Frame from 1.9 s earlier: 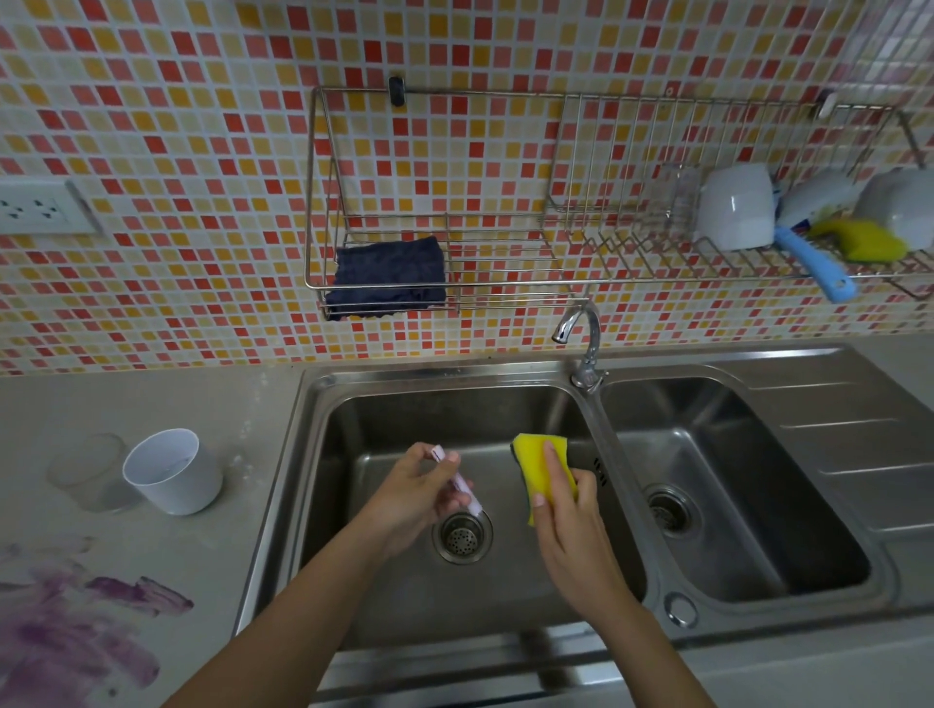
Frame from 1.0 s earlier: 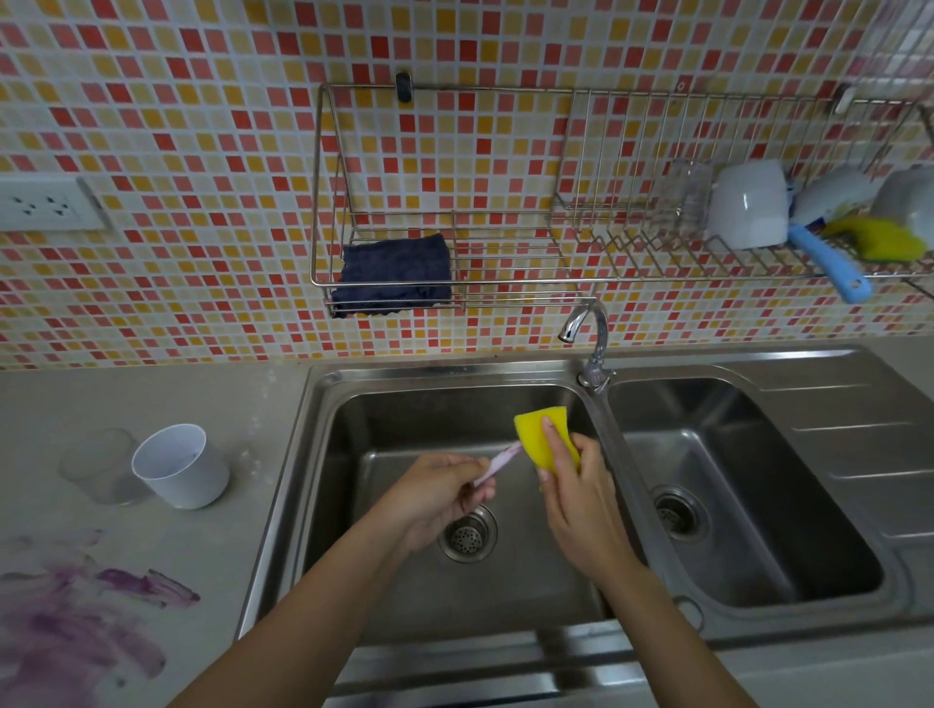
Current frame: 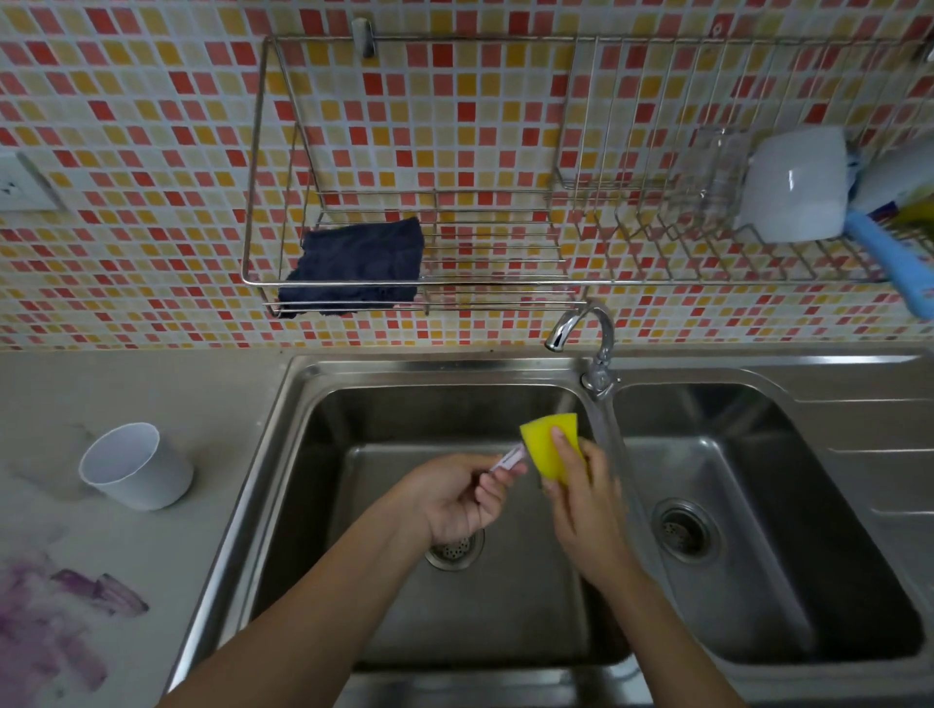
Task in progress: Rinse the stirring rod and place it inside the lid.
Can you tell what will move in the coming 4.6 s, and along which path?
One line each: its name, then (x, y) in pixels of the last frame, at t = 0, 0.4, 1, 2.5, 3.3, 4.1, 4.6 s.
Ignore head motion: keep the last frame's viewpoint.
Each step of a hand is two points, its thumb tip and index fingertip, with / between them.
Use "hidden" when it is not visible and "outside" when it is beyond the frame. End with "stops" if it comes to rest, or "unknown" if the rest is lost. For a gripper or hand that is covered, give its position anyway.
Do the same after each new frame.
white stirring rod: (506, 461) (510, 438) (490, 438) (541, 388) (546, 397) (540, 392) (538, 395)
yellow sponge with green scouring side: (552, 445) (588, 422) (584, 416) (576, 416) (586, 401) (573, 388) (570, 413)
left hand: (507, 463)/(526, 472) (497, 450)/(515, 457) (482, 443)/(498, 449) (557, 392)/(553, 386) (536, 386)/(541, 396) (522, 393)/(534, 401) (536, 388)/(534, 394)
right hand: (551, 471)/(559, 418) (578, 437)/(601, 400) (570, 428)/(593, 386) (568, 430)/(590, 389) (575, 419)/(602, 379) (570, 407)/(587, 363) (556, 431)/(571, 391)

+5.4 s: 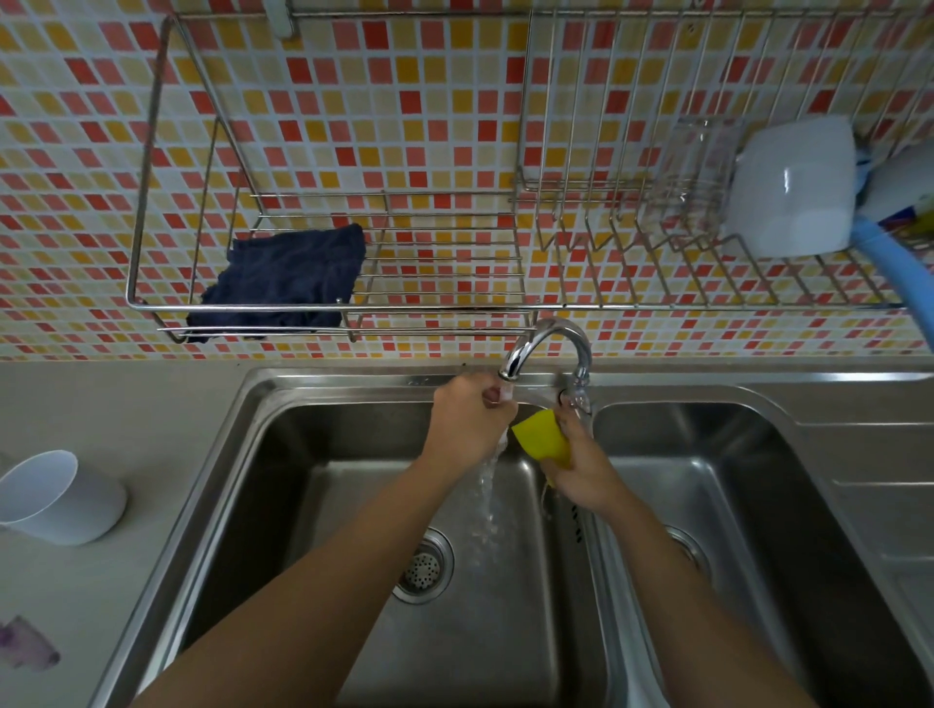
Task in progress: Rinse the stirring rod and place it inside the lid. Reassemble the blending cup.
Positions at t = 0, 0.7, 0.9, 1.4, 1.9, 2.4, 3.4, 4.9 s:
white stirring rod: (505, 394) hidden hidden hidden (337, 489) (295, 480) (322, 580) (40, 490)
yellow sponge with green scouring side: (541, 436) (526, 459) (516, 473) (456, 439) (397, 242) (398, 271) stops
left hand: (508, 398)/(509, 397) (454, 457)/(461, 455) (430, 470)/(432, 468) (382, 461)/(384, 463) (332, 502)/(335, 487) (299, 489)/(322, 477) (318, 566)/(314, 572) (31, 488)/(55, 472)
right hand: (535, 462)/(551, 398) (520, 466)/(524, 444) (515, 454)/(518, 488) (455, 397)/(460, 446) (399, 240)/(400, 192) (400, 278)/(399, 230) (381, 400)/(380, 327) (20, 542)/(81, 474)

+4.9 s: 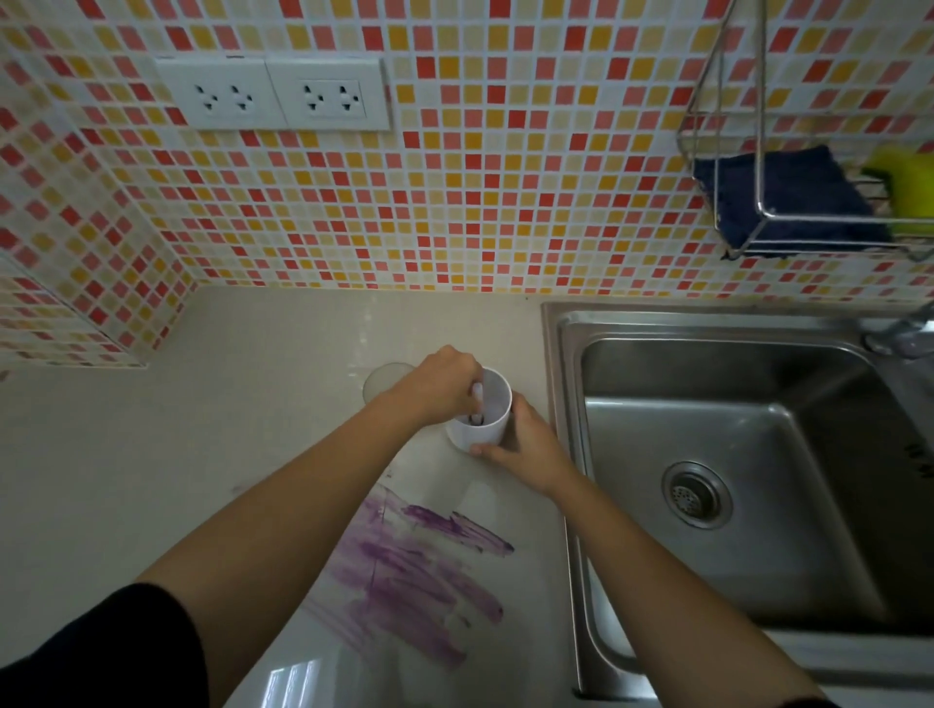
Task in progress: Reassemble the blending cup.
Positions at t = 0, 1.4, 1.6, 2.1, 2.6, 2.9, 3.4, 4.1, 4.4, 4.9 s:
white blending cup lid: (480, 412) (505, 392) (481, 390) (484, 383) (482, 379) (482, 383) (476, 385) (479, 390) (478, 398) (477, 410)
clear blending cup: (387, 385) (462, 417) (458, 424) (470, 429) (474, 429) (475, 433) (476, 438) (474, 439) (473, 445) (478, 455)
left hand: (479, 398)/(476, 386) (494, 450)/(456, 390) (494, 446)/(462, 393) (496, 446)/(465, 389) (495, 447)/(465, 391) (495, 444)/(466, 390) (496, 443)/(466, 390) (496, 445)/(466, 392) (491, 454)/(463, 392) (413, 401)/(404, 357)
right hand: (467, 447)/(487, 390) (519, 424)/(507, 322) (478, 408)/(475, 332) (508, 419)/(493, 329) (473, 406)/(501, 326) (473, 400)/(483, 337) (451, 380)/(485, 333) (482, 389)/(477, 339) (480, 400)/(477, 348) (477, 414)/(481, 354)

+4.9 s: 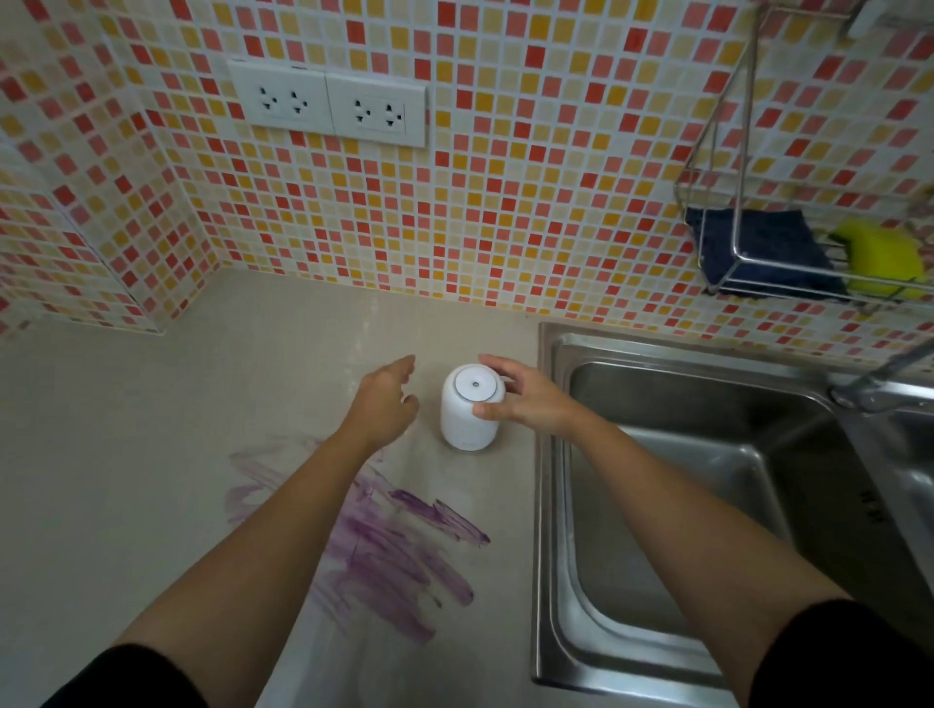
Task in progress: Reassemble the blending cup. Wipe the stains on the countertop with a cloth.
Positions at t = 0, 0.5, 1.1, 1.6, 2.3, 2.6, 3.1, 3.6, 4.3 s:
dark blue cloth: (763, 253) (763, 253) (774, 258) (786, 254) outside outside (372, 570) (302, 576) (343, 425)
left hand: (414, 391)/(410, 350) (746, 164)/(745, 116) (747, 247)/(718, 246) (743, 243)/(724, 177) (888, 157)/(874, 130) (882, 107)/(907, 33) (325, 513)/(340, 499) (284, 546)/(285, 504) (370, 423)/(370, 395)
right hand: (472, 406)/(480, 355) (833, 201)/(821, 176) (764, 252)/(760, 228) (767, 250)/(767, 227) outside outside (445, 511)/(432, 505) (374, 526)/(358, 498) (501, 545)/(534, 505)

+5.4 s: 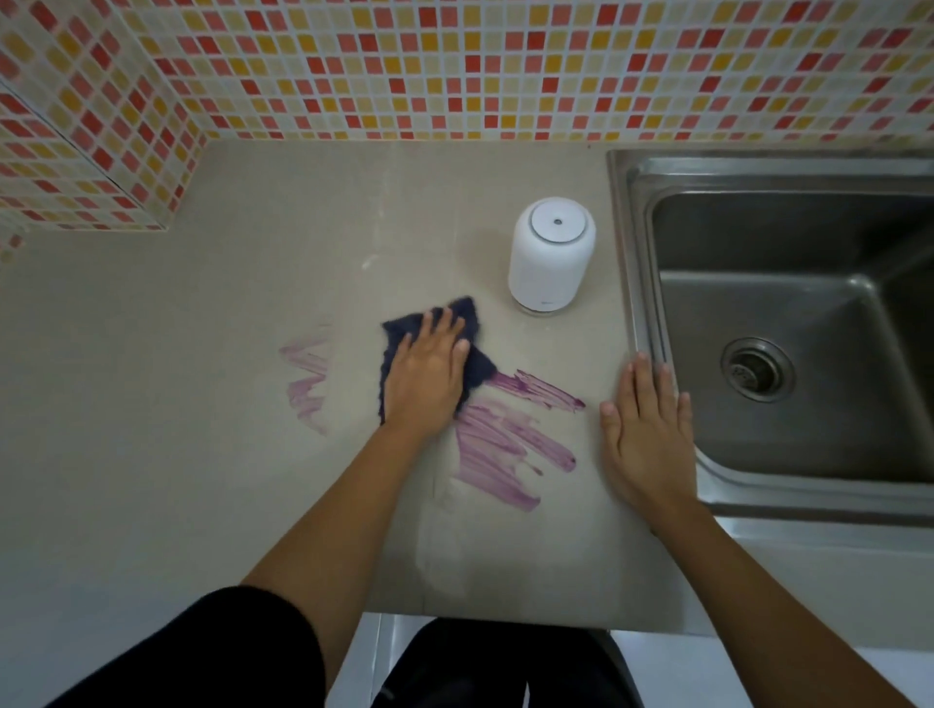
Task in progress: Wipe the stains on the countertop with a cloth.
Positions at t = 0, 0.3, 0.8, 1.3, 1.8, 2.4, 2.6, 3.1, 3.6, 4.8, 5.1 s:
white blending cup lid: (552, 254) (552, 254) (552, 254) (606, 173) (669, 137) (683, 125) (663, 126) (604, 161) (531, 206) stops
dark blue cloth: (433, 359) (421, 467) (413, 366) (408, 307) (411, 289) (424, 266) (534, 279) (510, 322) (454, 383) (491, 415) (520, 548)
left hand: (459, 354)/(455, 332) (452, 443)/(440, 415) (448, 348)/(437, 328) (436, 295)/(424, 273) (451, 273)/(447, 253) (485, 270)/(474, 234) (583, 313)/(581, 268) (559, 333)/(556, 294) (502, 402)/(500, 354) (561, 432)/(551, 380) (569, 570)/(574, 519)
right hand: (611, 404)/(636, 360) (613, 403)/(631, 357) (543, 329)/(589, 248) (557, 237)/(611, 175) (611, 208)/(666, 141) (624, 197)/(682, 122) (609, 197)/(667, 129) (565, 225)/(614, 159) (504, 259)/(545, 201) (682, 432)/(661, 392) (676, 483)/(675, 430)

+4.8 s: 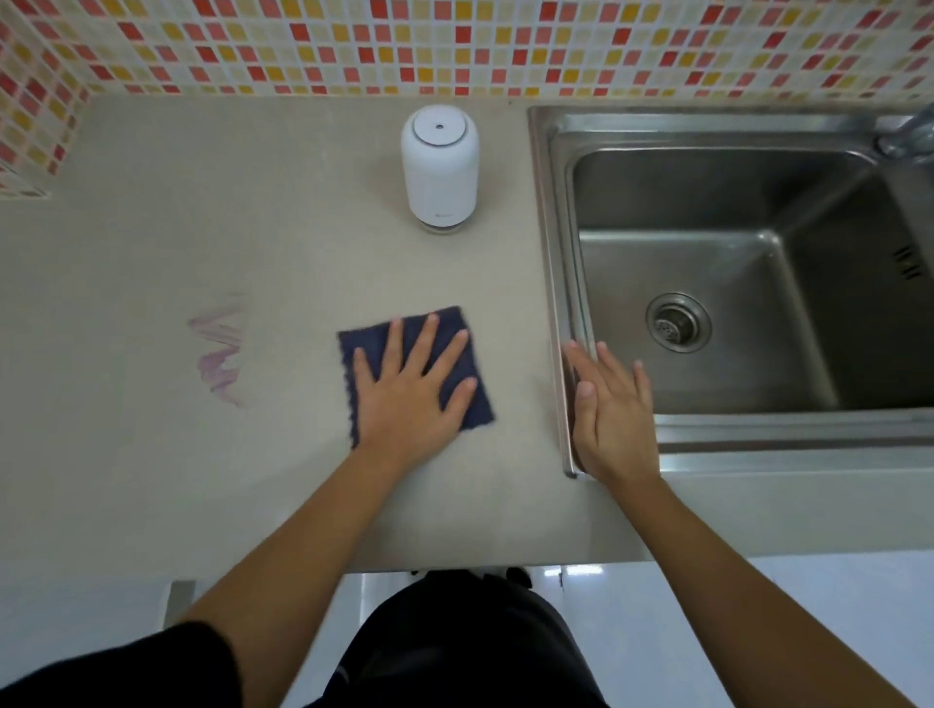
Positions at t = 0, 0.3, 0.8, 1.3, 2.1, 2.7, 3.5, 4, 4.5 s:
dark blue cloth: (413, 375) (443, 500) (492, 390) (487, 457) (85, 444) (194, 461) (108, 327) (261, 441) (369, 345)
left hand: (481, 387)/(472, 337) (489, 515)/(495, 468) (530, 407)/(530, 366) (519, 450)/(503, 415) (110, 414)/(83, 388) (219, 451)/(237, 428) (136, 308)/(125, 283) (280, 454)/(310, 420) (403, 347)/(410, 314)
right hand: (589, 377)/(574, 343) (585, 426)/(588, 378) (588, 433)/(588, 387) (592, 435)/(586, 385) (348, 395)/(370, 339) (363, 387)/(386, 341) (372, 386)/(389, 343) (413, 383)/(428, 332) (546, 413)/(559, 366)

